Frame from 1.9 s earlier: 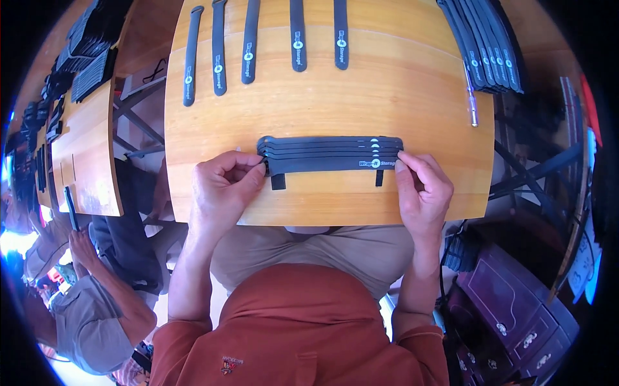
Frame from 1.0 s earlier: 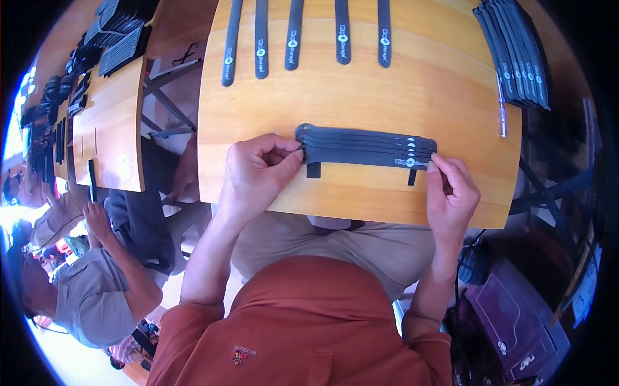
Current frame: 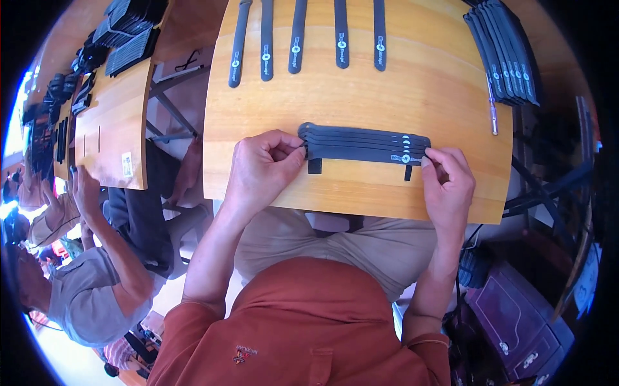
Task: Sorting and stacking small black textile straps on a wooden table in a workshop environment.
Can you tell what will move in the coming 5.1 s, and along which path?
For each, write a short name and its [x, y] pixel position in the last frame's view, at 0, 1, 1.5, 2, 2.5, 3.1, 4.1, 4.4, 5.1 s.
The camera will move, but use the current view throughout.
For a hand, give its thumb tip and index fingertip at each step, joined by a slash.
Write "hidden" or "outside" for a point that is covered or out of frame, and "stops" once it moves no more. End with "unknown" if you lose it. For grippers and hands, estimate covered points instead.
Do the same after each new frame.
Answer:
black textile strap with logo: [379, 29] [379, 29] [379, 29] [379, 29] [398, 35] [463, 153] [397, 274] [383, 223] [365, 166]
left hand: [300, 152]/[300, 148] [300, 145]/[300, 132] [329, 181]/[331, 144] [312, 189]/[310, 142] [314, 188]/[312, 144] [313, 186]/[308, 141] [331, 242]/[347, 220] [313, 202]/[314, 193] [300, 156]/[298, 155]
right hand: [428, 160]/[429, 153] [384, 163]/[391, 144] [341, 178]/[355, 142] [393, 162]/[408, 135] [391, 80]/[398, 68] [432, 198]/[448, 181] [445, 256]/[449, 242] [440, 201]/[440, 191] [428, 163]/[429, 153]

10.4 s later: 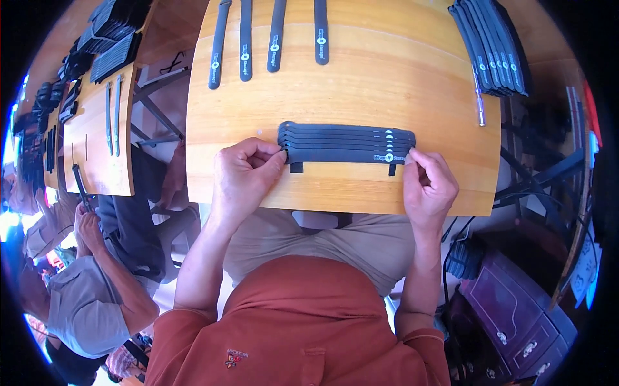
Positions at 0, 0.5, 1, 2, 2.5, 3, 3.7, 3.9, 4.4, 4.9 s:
black textile strap with logo: [321, 26] [321, 26] [321, 26] [321, 26] [321, 26] [321, 26] [346, 22] [363, 35] [430, 61] [301, 317]
left hand: [280, 155]/[279, 156] [281, 152]/[279, 154] [281, 149]/[279, 151] [279, 153]/[274, 141] [310, 190]/[303, 144] [288, 185]/[278, 140] [291, 187]/[280, 142] [291, 186]/[280, 143] [285, 184]/[276, 144] [293, 229]/[290, 218]
right hand: [410, 159]/[412, 152] [409, 159]/[410, 152] [410, 158]/[410, 153] [345, 178]/[359, 149] [350, 179]/[361, 151] [353, 156]/[365, 134] [356, 62]/[363, 61] [386, 72]/[388, 71] [433, 109]/[429, 90] [325, 315]/[324, 309]

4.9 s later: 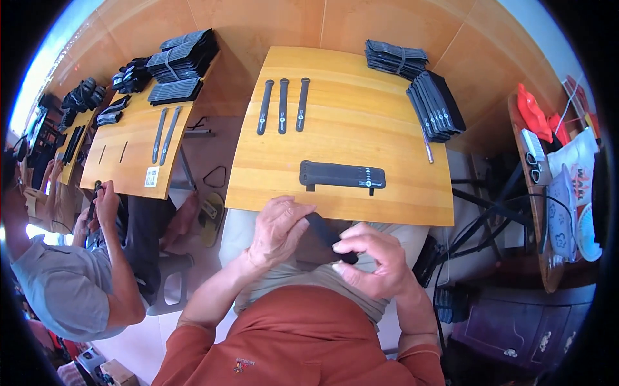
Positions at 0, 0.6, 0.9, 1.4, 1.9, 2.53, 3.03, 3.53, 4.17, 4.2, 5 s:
black textile strap with logo: [327, 234] [336, 210] [342, 197] [344, 187] stops
left hand: [308, 224]/[311, 205] [300, 217]/[295, 216] [299, 202]/[297, 201] [302, 189]/[300, 190] [298, 188]/[297, 189] stops
right hand: [338, 265]/[338, 249] [374, 207]/[374, 204] [381, 200]/[378, 196] [384, 195]/[383, 190] stops

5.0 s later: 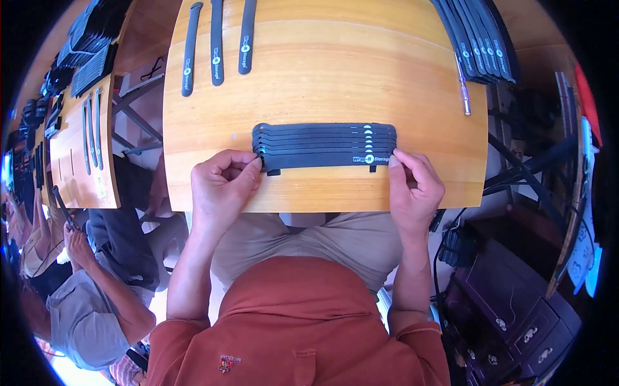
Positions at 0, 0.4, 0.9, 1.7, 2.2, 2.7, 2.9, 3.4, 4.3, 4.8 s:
left hand: [257, 162]/[257, 163] [256, 162]/[257, 163] [259, 163]/[259, 162] [259, 162]/[259, 162] [259, 161]/[257, 162] [258, 160]/[258, 162] [261, 160]/[261, 159] [261, 160]/[259, 157] [261, 155]/[258, 153] [266, 167]/[258, 150]
right hand: [393, 159]/[395, 152] [393, 159]/[394, 152] [396, 159]/[397, 151] [396, 158]/[397, 151] [393, 158]/[394, 151] [394, 158]/[394, 150] [396, 158]/[398, 150] [396, 155]/[397, 149] [332, 175]/[339, 154] [331, 174]/[338, 154]

